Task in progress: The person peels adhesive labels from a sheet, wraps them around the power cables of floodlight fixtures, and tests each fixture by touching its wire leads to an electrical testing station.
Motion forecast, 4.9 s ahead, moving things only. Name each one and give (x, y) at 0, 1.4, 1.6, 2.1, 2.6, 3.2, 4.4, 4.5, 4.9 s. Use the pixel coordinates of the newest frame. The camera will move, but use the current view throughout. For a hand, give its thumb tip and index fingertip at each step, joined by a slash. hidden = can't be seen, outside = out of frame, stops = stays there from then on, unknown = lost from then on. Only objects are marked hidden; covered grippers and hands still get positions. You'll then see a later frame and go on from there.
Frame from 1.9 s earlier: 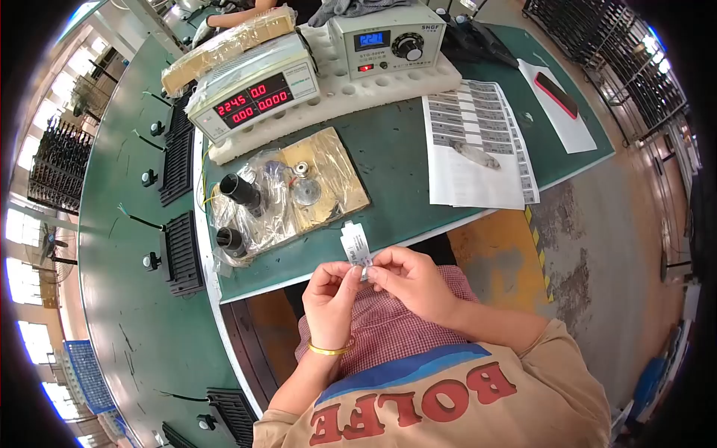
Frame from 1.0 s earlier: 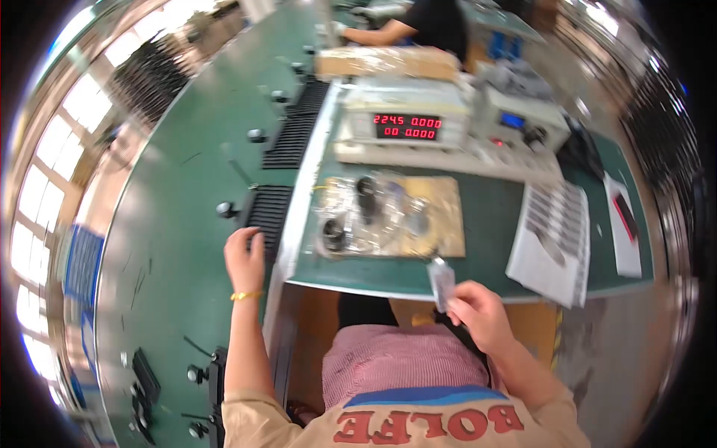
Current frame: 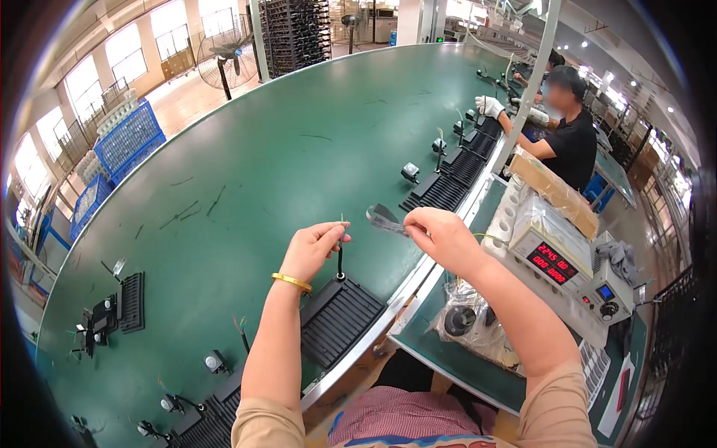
white printed adhesive label: (387, 221) (353, 259) stops
black floodlight with sensor and cable: (339, 321) (338, 312) (343, 310) (349, 307) (351, 310) stops
left hand: (341, 231)/(348, 228) (330, 243)/(334, 236) (340, 256)/(341, 249) (340, 255)/(341, 249) (344, 266)/(336, 253) (344, 267)/(336, 263) (350, 260)/(342, 259) stops
right hand: (412, 228)/(412, 226) (371, 253)/(367, 251) (368, 251)/(366, 250) (368, 249)/(367, 247) (368, 245)/(367, 244) (368, 245)/(369, 244) (365, 254)/(365, 252) (370, 251)/(370, 250) (364, 256)/(363, 253)

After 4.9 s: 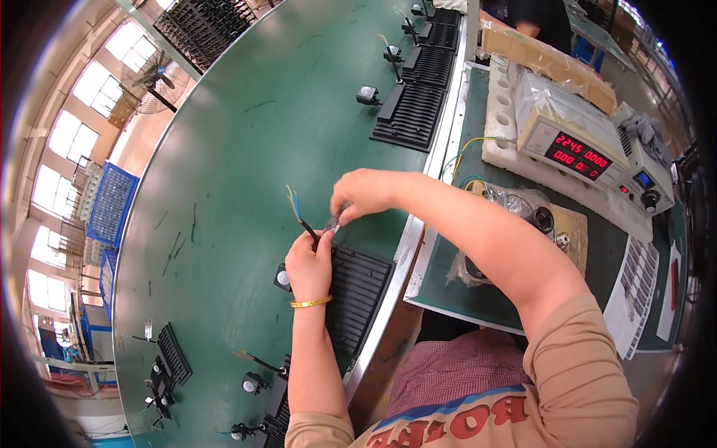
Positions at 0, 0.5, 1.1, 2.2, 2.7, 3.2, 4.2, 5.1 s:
white printed adhesive label: (333, 225) (330, 226) hidden hidden hidden hidden hidden (170, 326)
black floodlight with sensor and cable: (352, 297) (349, 300) (343, 312) (535, 358) (535, 355) (535, 356) (497, 417) (213, 356)
left hand: (327, 232)/(321, 236) (329, 234)/(318, 232) (320, 310)/(299, 304) (521, 357)/(517, 337) (520, 355)/(515, 336) (521, 356)/(516, 336) (456, 406)/(448, 388) (200, 366)/(197, 372)
right hand: (342, 221)/(343, 215) (306, 213)/(306, 206) (312, 219)/(320, 217) (573, 254)/(570, 260) (574, 255)/(572, 257) (573, 255)/(572, 256) (536, 376)/(545, 361) (444, 389)/(432, 385)

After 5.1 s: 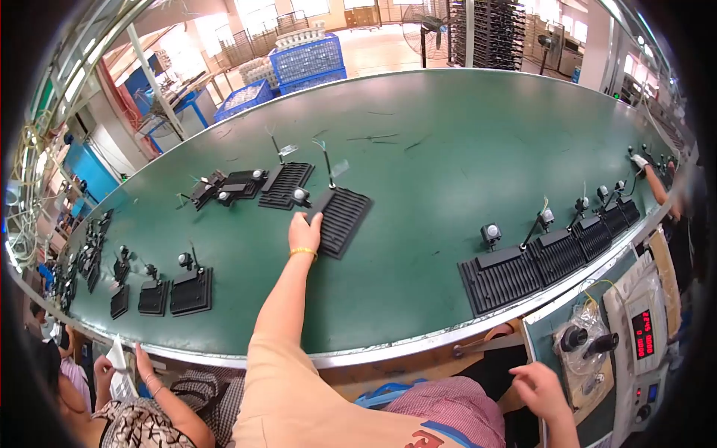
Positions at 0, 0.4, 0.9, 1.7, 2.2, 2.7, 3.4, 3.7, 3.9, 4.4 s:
white printed adhesive label: (339, 168) (345, 140) (284, 148) hidden hidden hidden hidden hidden hidden hidden
black floodlight with sensor and cable: (337, 221) (345, 178) (291, 174) hidden hidden hidden hidden hidden hidden hidden
black floodlight with sensor and cable: (501, 281) (501, 281) (501, 281) (495, 282) (545, 440) outside (536, 440) (537, 438) (537, 438) (543, 435)
left hand: (320, 214)/(304, 214) (358, 192)/(348, 172) (301, 183)/(290, 169) (479, 267)/(474, 250) (537, 414)/(550, 397) (525, 438)/(537, 424) (544, 422)/(557, 407) stops
right hand: (516, 385)/(514, 375) (485, 384)/(483, 376) (483, 405)/(481, 400) (534, 222)/(535, 223) (635, 386)/(641, 386) (594, 447)/outside (602, 402)/(599, 410) (600, 395)/(596, 404) stops

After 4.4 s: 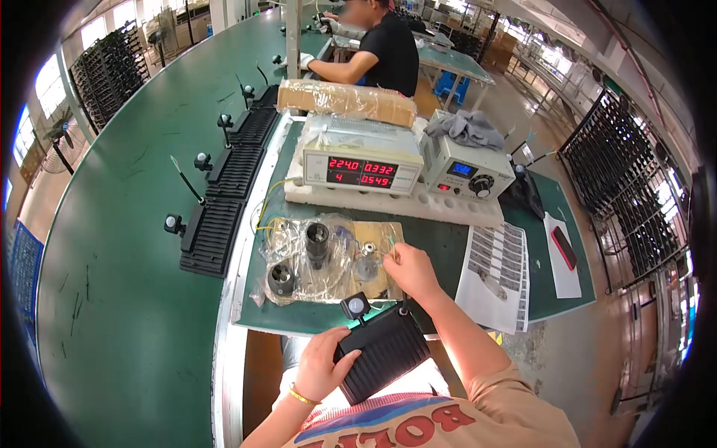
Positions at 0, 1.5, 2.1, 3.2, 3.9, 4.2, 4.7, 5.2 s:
black floodlight with sensor and cable: (382, 353) outside stops
black floodlight with sensor and cable: (211, 235) (211, 235) (211, 246) (404, 380) (386, 356) (386, 355) (387, 352) (378, 363)
left hand: (356, 354)/(346, 333) (119, 434)/(123, 434) (190, 244)/(180, 244) (369, 375)/(364, 354) (369, 350)/(358, 332) (367, 348)/(356, 330) (368, 347)/(355, 330) (357, 361)/(345, 341)
right hand: (387, 258)/(396, 262) (347, 308)/(346, 324) (342, 325)/(339, 332) (429, 285)/(435, 282) (387, 261)/(388, 267) (384, 258)/(387, 260) (384, 259)/(388, 261) (390, 253)/(390, 244)

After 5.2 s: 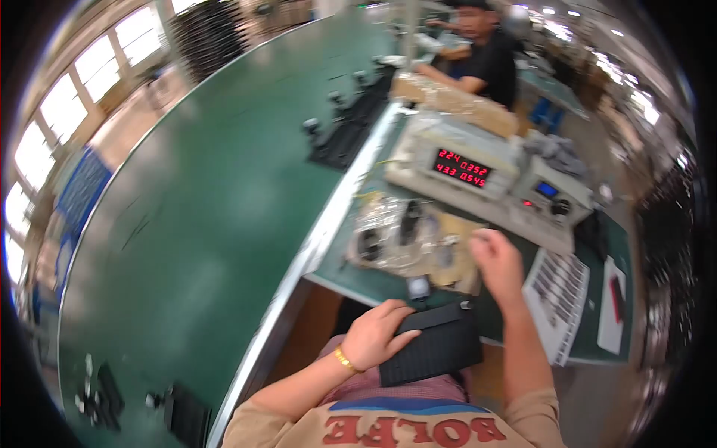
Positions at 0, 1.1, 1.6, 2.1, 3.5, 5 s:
black floodlight with sensor and cable: (431, 343) (186, 419) outside stops
black floodlight with sensor and cable: (339, 143) (339, 143) (339, 143) (312, 182) (444, 343) (435, 335)
left hand: (417, 333)/(412, 311) (176, 420)/(166, 410) (188, 264)/(189, 269) (291, 180)/(280, 179) (412, 329)/(410, 310) (411, 329)/(407, 308)
right hand: (473, 242)/(474, 235) (421, 292)/(414, 286) (405, 308)/(396, 303) (406, 313)/(399, 308) (479, 251)/(478, 255) (462, 249)/(464, 261)

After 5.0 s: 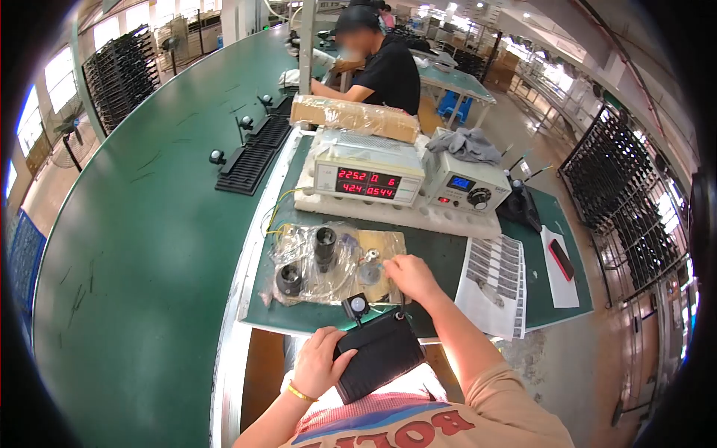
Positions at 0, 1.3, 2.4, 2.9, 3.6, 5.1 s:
black floodlight with sensor and cable: (378, 355) outside stops
black floodlight with sensor and cable: (245, 170) (245, 170) (245, 170) (220, 217) (385, 373) (392, 361)
left hand: (354, 353)/(344, 335) outside (218, 183)/(210, 178) (200, 219)/(191, 219) (347, 367)/(342, 348) (367, 349)/(357, 336)
right hand: (385, 263)/(391, 272) (362, 308)/(365, 318) (357, 339)/(357, 338) (356, 334)/(353, 333) (397, 289)/(389, 281) (394, 272)/(390, 266)

